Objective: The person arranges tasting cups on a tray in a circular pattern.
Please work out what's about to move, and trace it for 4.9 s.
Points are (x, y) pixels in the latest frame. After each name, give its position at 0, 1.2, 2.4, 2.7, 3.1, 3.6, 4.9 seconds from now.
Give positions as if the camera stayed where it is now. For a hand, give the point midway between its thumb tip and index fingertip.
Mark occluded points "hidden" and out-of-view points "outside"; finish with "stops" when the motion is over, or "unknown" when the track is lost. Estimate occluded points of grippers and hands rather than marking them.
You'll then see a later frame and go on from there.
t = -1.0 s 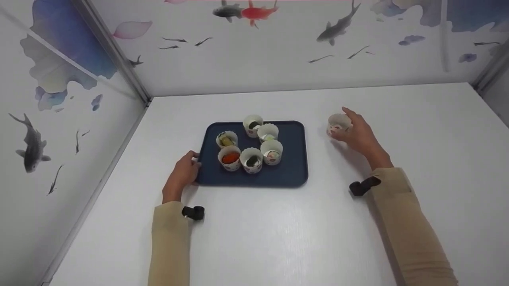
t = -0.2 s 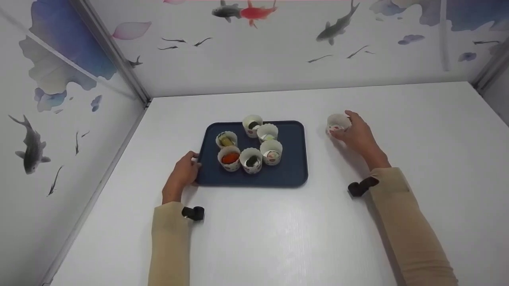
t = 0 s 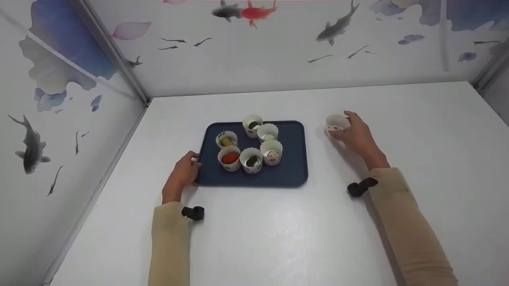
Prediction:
white patterned paper tasting cup: (336, 126) (323, 117) (272, 113) (261, 111) (251, 107) (236, 117) (233, 124)
right hand: (341, 123) (327, 117) (275, 111) (264, 112) (253, 108) (239, 117) (237, 124)

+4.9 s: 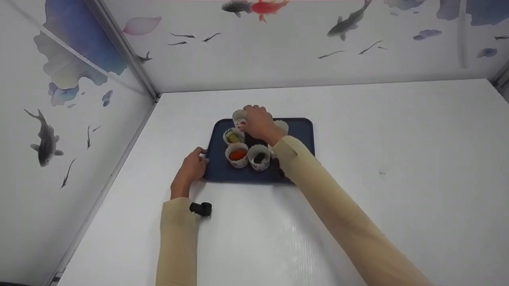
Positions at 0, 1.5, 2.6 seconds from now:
right hand: (245, 121) (251, 122) (302, 132)

